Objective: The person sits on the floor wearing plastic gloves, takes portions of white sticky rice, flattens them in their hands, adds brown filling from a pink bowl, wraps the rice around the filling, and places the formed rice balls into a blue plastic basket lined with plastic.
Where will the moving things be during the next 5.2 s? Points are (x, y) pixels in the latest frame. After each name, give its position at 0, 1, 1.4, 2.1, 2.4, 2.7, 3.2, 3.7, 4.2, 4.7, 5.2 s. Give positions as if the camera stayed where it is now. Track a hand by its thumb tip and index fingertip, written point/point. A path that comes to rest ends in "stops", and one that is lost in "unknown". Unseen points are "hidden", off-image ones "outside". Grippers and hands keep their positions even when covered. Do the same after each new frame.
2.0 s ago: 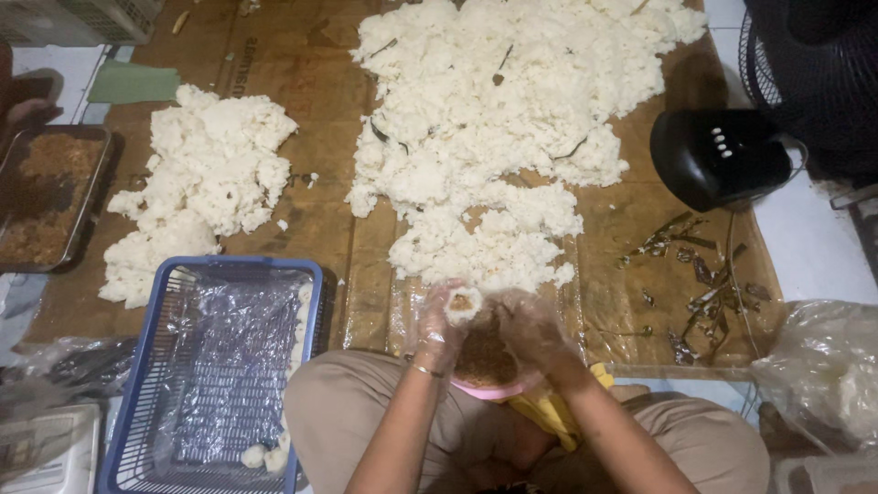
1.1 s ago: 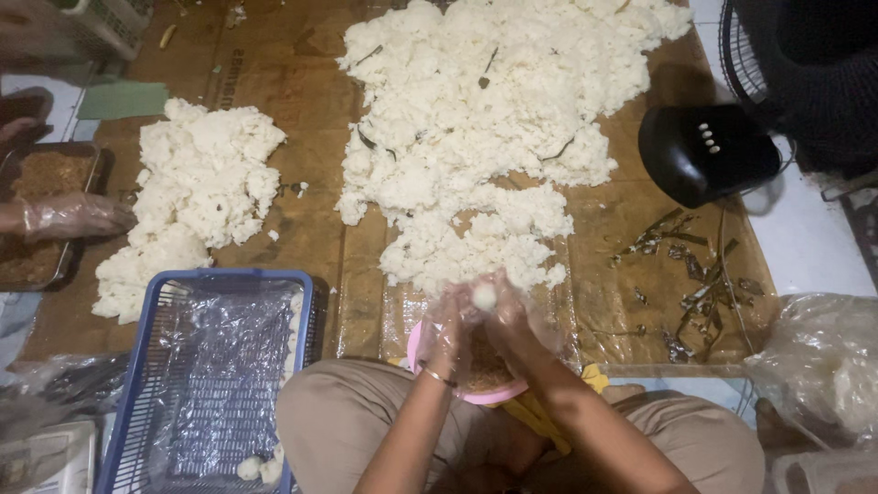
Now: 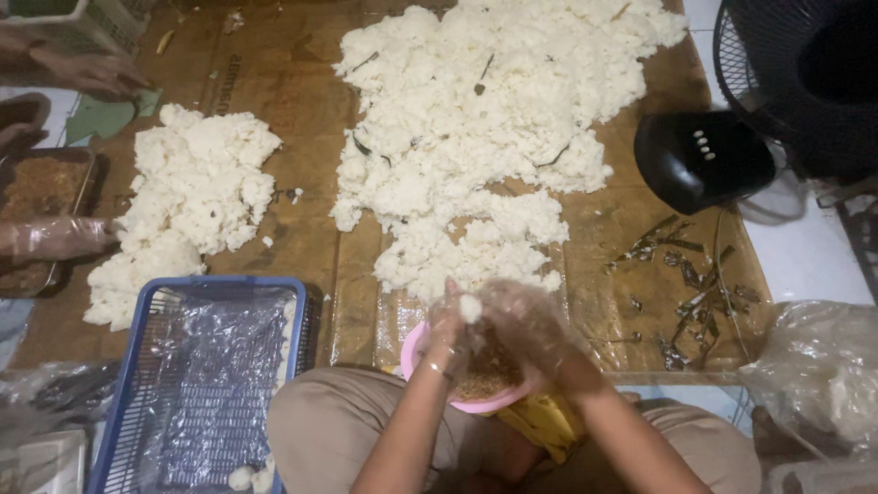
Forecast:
white filled rice ball: (469, 307) hidden hidden (220, 479) stops
white filled rice ball: hidden hidden hidden hidden hidden hidden (434, 317) (447, 323) (454, 319) (440, 325) (465, 324)
left hand: (452, 287)/(470, 311) (306, 317)/(304, 314) (250, 450)/(243, 452) (429, 280)/(429, 272) (464, 293)/(468, 291) (443, 287)/(471, 293) (423, 301)/(430, 297) (447, 313)/(448, 301) (445, 316)/(448, 298) (422, 310)/(447, 302) (443, 302)/(457, 303)
right hand: (482, 312)/(485, 298) (524, 303)/(531, 303) (536, 307)/(530, 302) (522, 260)/(525, 238) (521, 272)/(521, 254) (456, 332)/(449, 315) (458, 329)/(454, 325) (470, 336)/(471, 331) (474, 322)/(467, 322) (468, 327)/(460, 332) (483, 318)/(470, 317)

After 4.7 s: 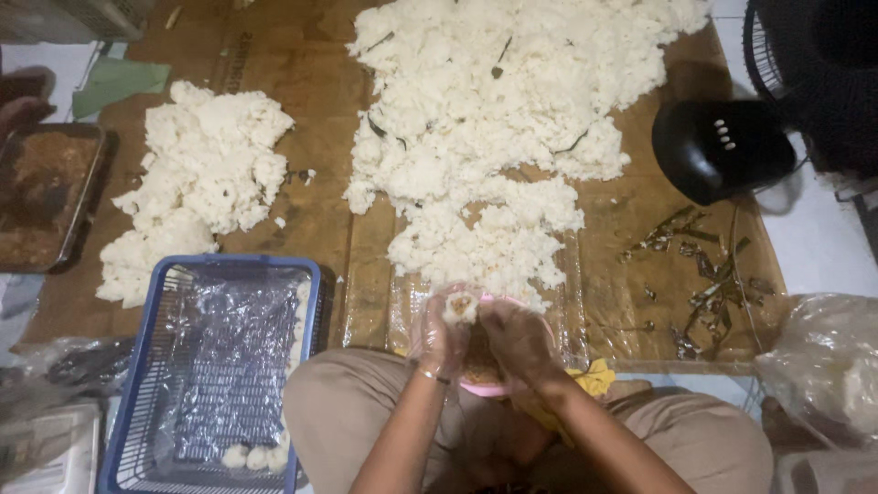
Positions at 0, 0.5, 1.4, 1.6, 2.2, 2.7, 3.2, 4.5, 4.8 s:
white filled rice ball: (460, 309) (484, 308) (463, 291) hidden hidden hidden hidden (224, 450) (224, 450)
left hand: (443, 293)/(467, 286) (463, 286)/(477, 287) (447, 276)/(469, 285) (467, 266)/(476, 274) (494, 302)/(499, 291) (305, 301)/(299, 290) (257, 409)/(240, 412) (444, 284)/(454, 279) (461, 294)/(446, 289)
right hand: (489, 311)/(481, 315) (507, 302)/(493, 300) (474, 301)/(470, 293) (476, 303)/(474, 295) (545, 204)/(546, 199) (555, 252)/(556, 248) (550, 261)/(554, 260) (480, 311)/(482, 311) (477, 335)/(479, 336)

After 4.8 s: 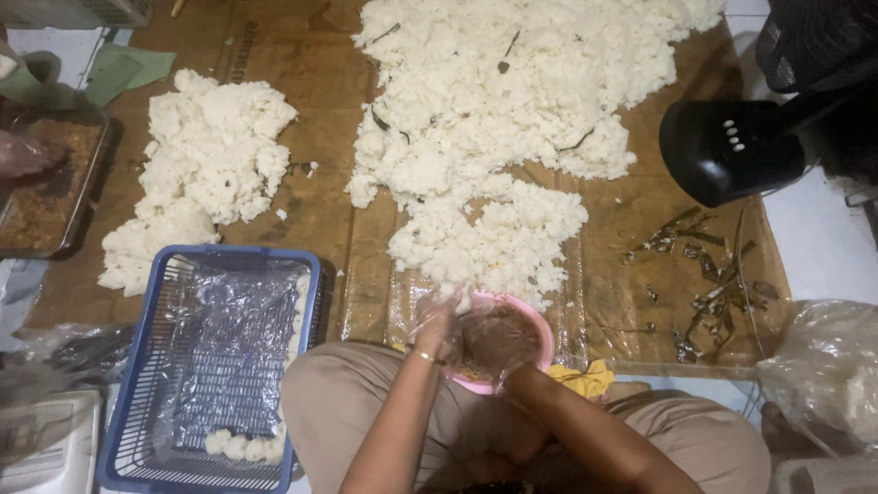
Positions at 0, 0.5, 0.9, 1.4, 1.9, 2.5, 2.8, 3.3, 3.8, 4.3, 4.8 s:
white filled rice ball: (454, 296) (473, 313) (473, 295) (478, 305) hidden hidden hidden hidden hidden hidden (196, 442)
left hand: (459, 291)/(445, 285) (466, 295)/(474, 290) (477, 311)/(482, 295) (457, 289)/(467, 287) (468, 280)/(476, 284) (456, 264)/(469, 271) (488, 297)/(487, 292) (496, 293)/(494, 291) (240, 348)/(236, 353) (240, 387)/(221, 393) (415, 271)/(410, 253)
right hand: (474, 333)/(476, 334) (490, 326)/(487, 300) (488, 305)/(480, 311) (493, 302)/(482, 310) (468, 311)/(470, 289) (469, 306)/(471, 288) (479, 304)/(480, 291) (542, 208)/(550, 201) (551, 256)/(555, 255) (535, 255)/(541, 250) (553, 271)/(554, 273)

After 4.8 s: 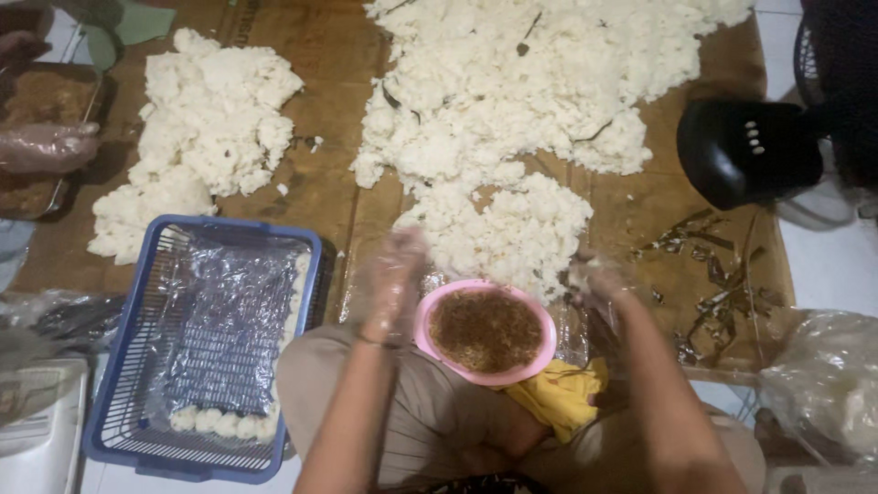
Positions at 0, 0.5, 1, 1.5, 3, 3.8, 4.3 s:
white filled rice ball: hidden hidden (482, 294) (511, 294) (504, 307) (482, 297) hidden
left hand: (422, 257)/(418, 238) (472, 272)/(496, 287) (462, 289)/(472, 276) (489, 282)/(500, 275) (479, 290)/(492, 281) (463, 273)/(478, 279) (492, 292)/(485, 292)
right hand: (563, 266)/(564, 268) (470, 298)/(475, 288) (544, 291)/(554, 274) (520, 280)/(519, 277) (496, 295)/(490, 297) (497, 304)/(486, 291) (491, 292)/(489, 281)

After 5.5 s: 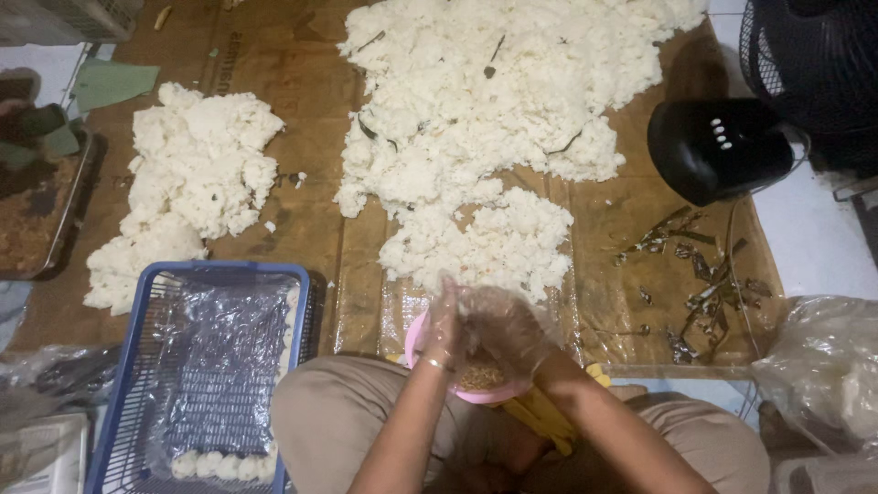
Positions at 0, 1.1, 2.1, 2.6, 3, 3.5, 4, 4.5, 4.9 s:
white filled rice ball: (464, 307) hidden hidden (163, 465) stops
white filled rice ball: hidden hidden hidden hidden hidden (439, 313) (443, 311) (464, 301) (455, 306)
left hand: (453, 285)/(465, 286) (312, 305)/(311, 296) (207, 383)/(185, 393) (445, 278)/(442, 267) (467, 289)/(473, 287) (416, 290)/(435, 292) (441, 309)/(436, 297) (472, 313)/(470, 289) (450, 307)/(451, 289)
right hand: (474, 312)/(466, 318) (486, 290)/(482, 277) (539, 276)/(529, 252) (522, 274)/(516, 255) (532, 312)/(525, 296) (453, 328)/(447, 306) (459, 332)/(460, 339) (476, 320)/(470, 307) (483, 321)/(480, 318)

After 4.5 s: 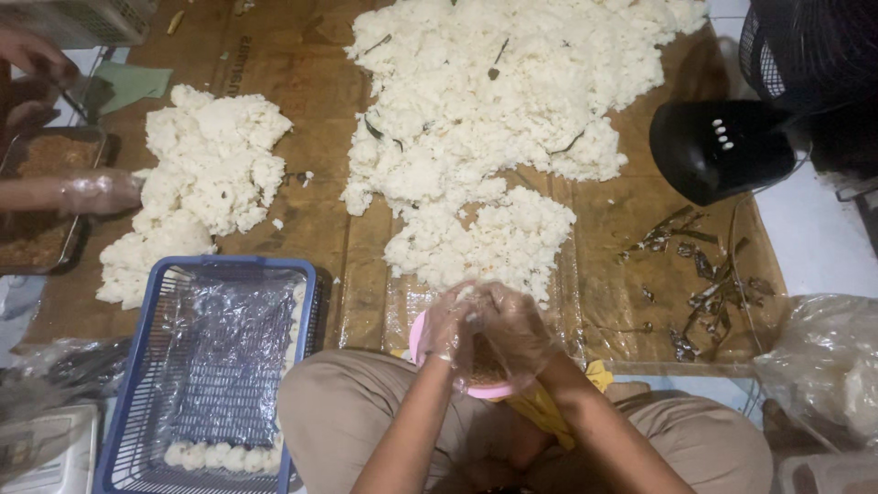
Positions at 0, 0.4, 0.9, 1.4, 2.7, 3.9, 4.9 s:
white filled rice ball: (468, 296) (459, 301) (477, 297) (496, 292) hidden (164, 435) (164, 435)
left hand: (476, 304)/(473, 282) (454, 300)/(455, 283) (439, 295)/(460, 289) (456, 285)/(474, 284) (386, 267)/(391, 265) (231, 334)/(218, 332) (438, 281)/(452, 282)
right hand: (479, 311)/(473, 298) (486, 312)/(483, 310) (446, 318)/(431, 312) (494, 272)/(475, 275) (487, 289)/(485, 293) (520, 290)/(524, 271) (480, 309)/(476, 301)

